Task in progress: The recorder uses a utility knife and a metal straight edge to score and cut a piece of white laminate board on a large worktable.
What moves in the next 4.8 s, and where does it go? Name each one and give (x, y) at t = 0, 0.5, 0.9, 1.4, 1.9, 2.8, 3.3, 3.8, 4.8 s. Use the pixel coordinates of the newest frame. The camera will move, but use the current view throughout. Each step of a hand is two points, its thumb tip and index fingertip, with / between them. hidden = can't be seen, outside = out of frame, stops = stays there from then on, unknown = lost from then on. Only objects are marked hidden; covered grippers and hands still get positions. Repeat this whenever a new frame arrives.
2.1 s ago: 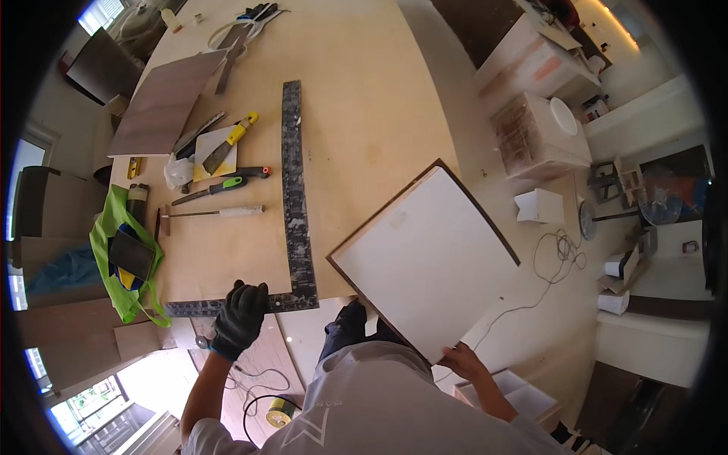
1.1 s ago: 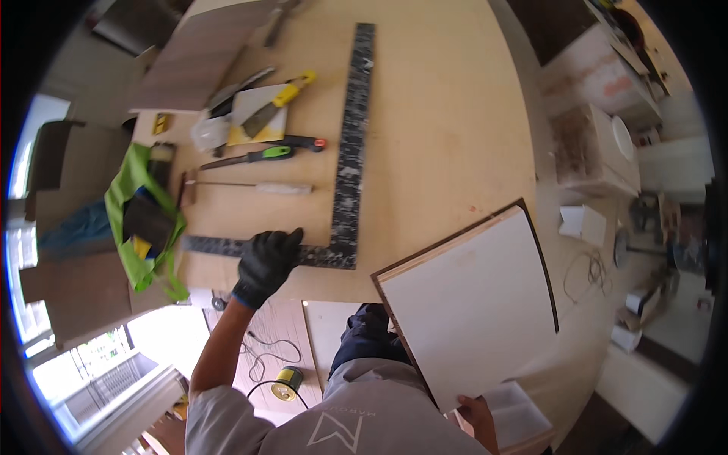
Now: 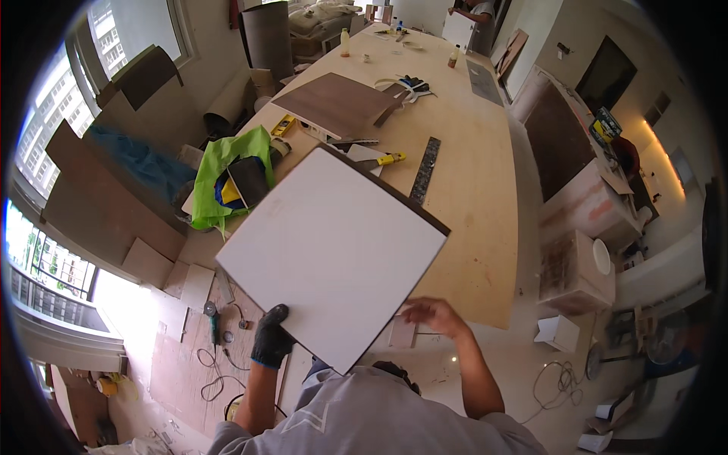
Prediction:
white laminate board with dark edges: (332, 256) (282, 273) (300, 268) (325, 258) (325, 261) (285, 258) (298, 269) (290, 295) (334, 268)
black-handled wire brush: (345, 146) (345, 146) (345, 146) (353, 148) (361, 145) (479, 213) (556, 300) (528, 225) (537, 197)
left hand: (281, 306)/(292, 299) (267, 338)/(269, 335) (295, 338)/(296, 334) (315, 321)/(319, 315) (319, 317)/(322, 315) (258, 320)/(261, 312) (261, 336)/(270, 324) (270, 366)/(273, 353) (307, 330)/(311, 320)
right hand: (411, 314)/(404, 301) (386, 144)/(382, 142) (391, 164)/(383, 162) (393, 167)/(387, 159) (384, 152)/(379, 144) (470, 235)/(472, 242) (546, 299)/(547, 308) (505, 227)/(502, 235) (528, 200)/(522, 206)

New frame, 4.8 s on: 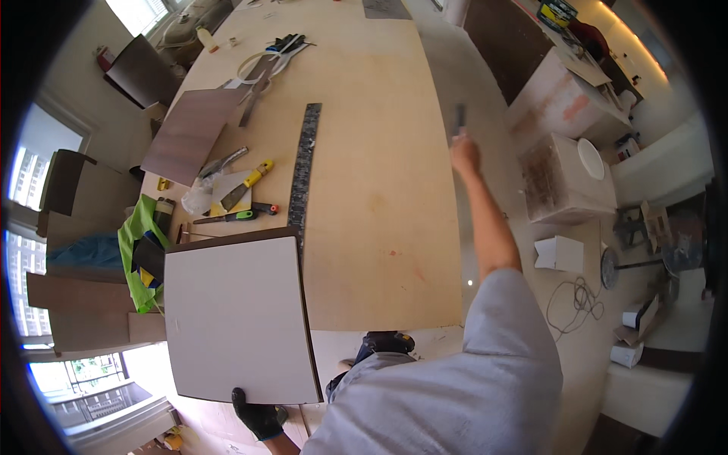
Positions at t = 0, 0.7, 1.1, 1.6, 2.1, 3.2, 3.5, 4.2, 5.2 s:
white laminate board with dark edges: (239, 318) (224, 296) (212, 331) (222, 336) (224, 335) (396, 258) (406, 240) (406, 240) (382, 266)
black metal L-shaped square: (300, 193) (300, 193) (300, 193) (300, 193) (300, 193) (300, 193) (300, 193) (292, 226) (373, 283)
black-handled wire brush: (460, 131) (360, 305) (329, 133) (372, 150) (278, 168) (209, 191) stops
left hand: (234, 388)/(238, 374) (214, 360)/(217, 347) (212, 395)/(216, 380) (227, 396)/(225, 392) (229, 394)/(228, 392) (335, 266)/(334, 274) (310, 266)/(301, 259) (287, 317)/(275, 278) (367, 344)/(359, 328)
right hand: (456, 130)/(452, 141) (382, 299)/(366, 290) (345, 134)/(346, 126) (394, 158)/(389, 147) (307, 174)/(293, 159) (475, 293)/(471, 289) (476, 279)/(474, 271) (468, 279)/(470, 270) (390, 304)/(366, 297)

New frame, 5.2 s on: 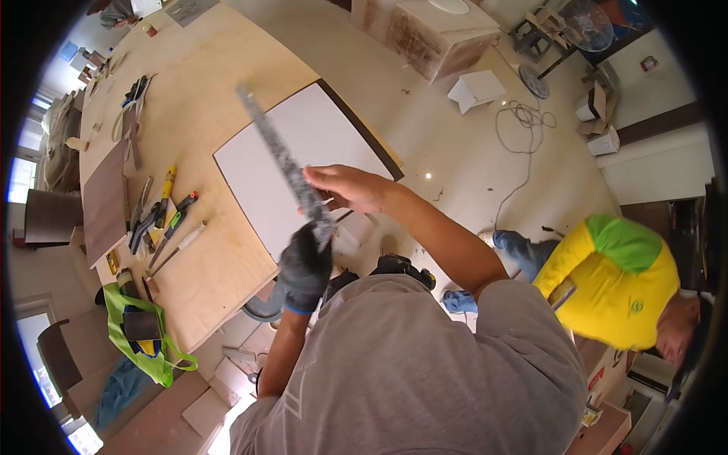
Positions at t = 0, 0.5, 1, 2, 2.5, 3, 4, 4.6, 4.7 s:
black metal L-shaped square: (290, 171) (389, 139) (375, 134) (359, 147) (348, 134) (345, 136) (351, 143) (346, 140) (344, 139)
left hand: (330, 233)/(312, 223) (361, 204)/(349, 177) (333, 197)/(319, 175) (329, 108)/(313, 90) (285, 121)/(262, 112) (259, 136)/(239, 130) (326, 239)/(309, 193) stops
right hand: (305, 165)/(295, 189) (422, 195)/(411, 173) (381, 202)/(376, 178) (386, 218)/(383, 202) (386, 208)/(382, 197) (389, 204)/(385, 197) (381, 202)/(379, 197) stops

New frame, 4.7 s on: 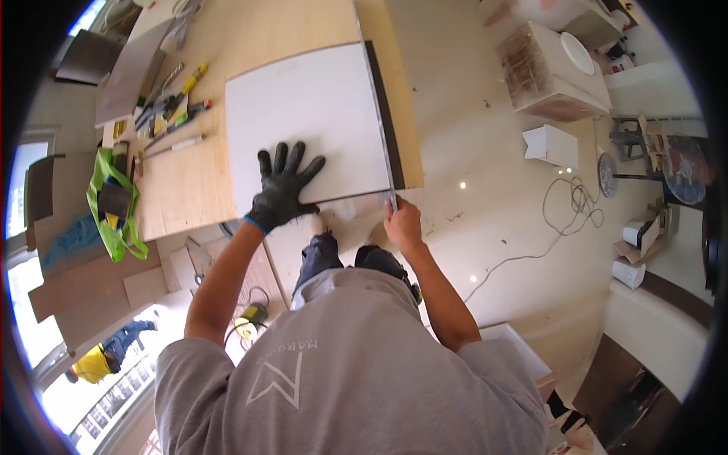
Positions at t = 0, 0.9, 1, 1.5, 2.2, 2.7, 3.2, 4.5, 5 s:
black metal L-shaped square: (380, 123) (388, 120) (390, 108) (385, 65) (341, 18) (353, 36) (350, 3) (373, 101) (369, 103)
silver utility knife: (167, 80) (167, 80) (167, 80) (167, 80) (167, 80) (167, 80) (183, 77) (442, 140) (460, 158)
left hand: (314, 207)/(321, 155) (392, 100)/(378, 70) (396, 100)/(379, 69) (413, 102)/(406, 80) (379, 80)/(385, 72) (385, 92)/(392, 77) (399, 90)/(407, 73) (376, 102)/(369, 73) (376, 101)/(365, 72)
right hand: (387, 198)/(389, 195) (411, 223)/(416, 214) (427, 205)/(429, 202) (199, 137)/(200, 134) (177, 103)/(178, 101) (159, 143)/(159, 143) (190, 71)/(182, 65) (427, 126)/(427, 97) (449, 136)/(467, 99)

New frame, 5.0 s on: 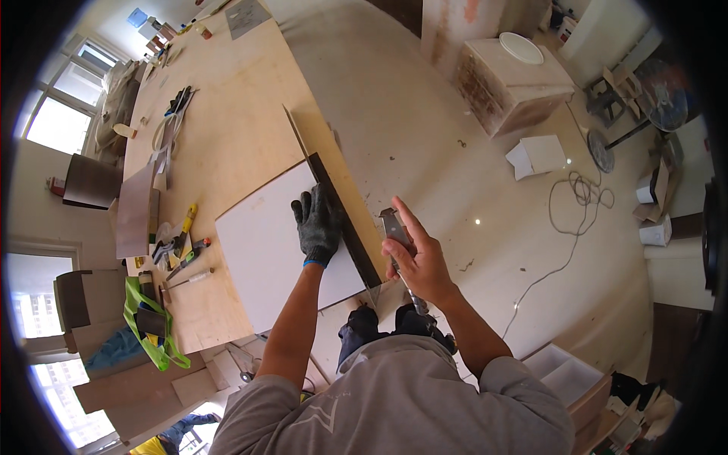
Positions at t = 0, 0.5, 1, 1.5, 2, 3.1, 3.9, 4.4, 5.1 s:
black metal L-shaped square: (333, 210) (333, 209) (332, 209) (334, 210) (337, 210) hidden (334, 220) (340, 224) (342, 229)
silver utility knife: (403, 256) (388, 256) (389, 264) (383, 241) (378, 222) (378, 218) (339, 191) (328, 175) (324, 175)
right hand: (386, 241)/(394, 197) (373, 238)/(369, 206) (367, 229)/(367, 223) (371, 216)/(374, 197) (364, 207)/(364, 185) (370, 200)/(370, 177) (335, 186)/(338, 170) (328, 177)/(329, 156) (327, 180)/(324, 157)

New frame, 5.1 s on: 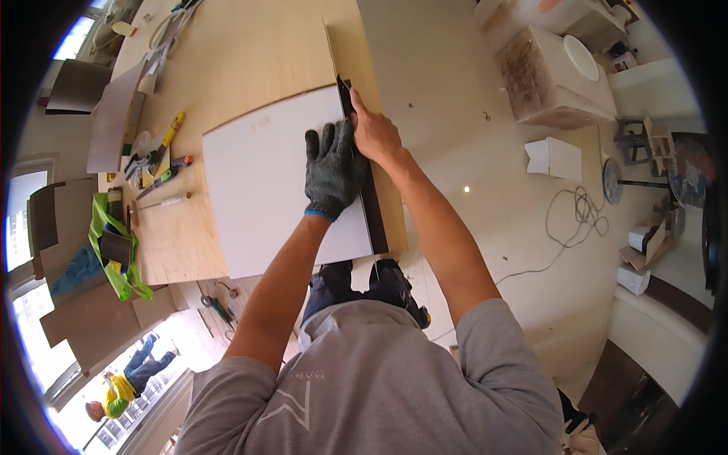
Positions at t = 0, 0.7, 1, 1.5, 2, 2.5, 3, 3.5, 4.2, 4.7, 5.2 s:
black metal L-shaped square: (358, 176) (362, 193) (363, 194) (361, 191) (357, 187) (355, 177) stops
silver utility knife: (350, 108) (362, 126) (368, 152) (379, 211) (387, 265) (401, 259) (351, 108) (348, 106) (363, 149) (378, 215) (399, 291)
right hand: (353, 114)/(356, 87) (361, 137)/(364, 108) (370, 164)/(371, 133) (382, 229)/(386, 195) (390, 285)/(394, 253) (400, 282)/(411, 246) (353, 120)/(356, 93) (351, 120)/(353, 93) (367, 175)/(367, 142) (381, 249)/(385, 215) (411, 316)/(416, 285)

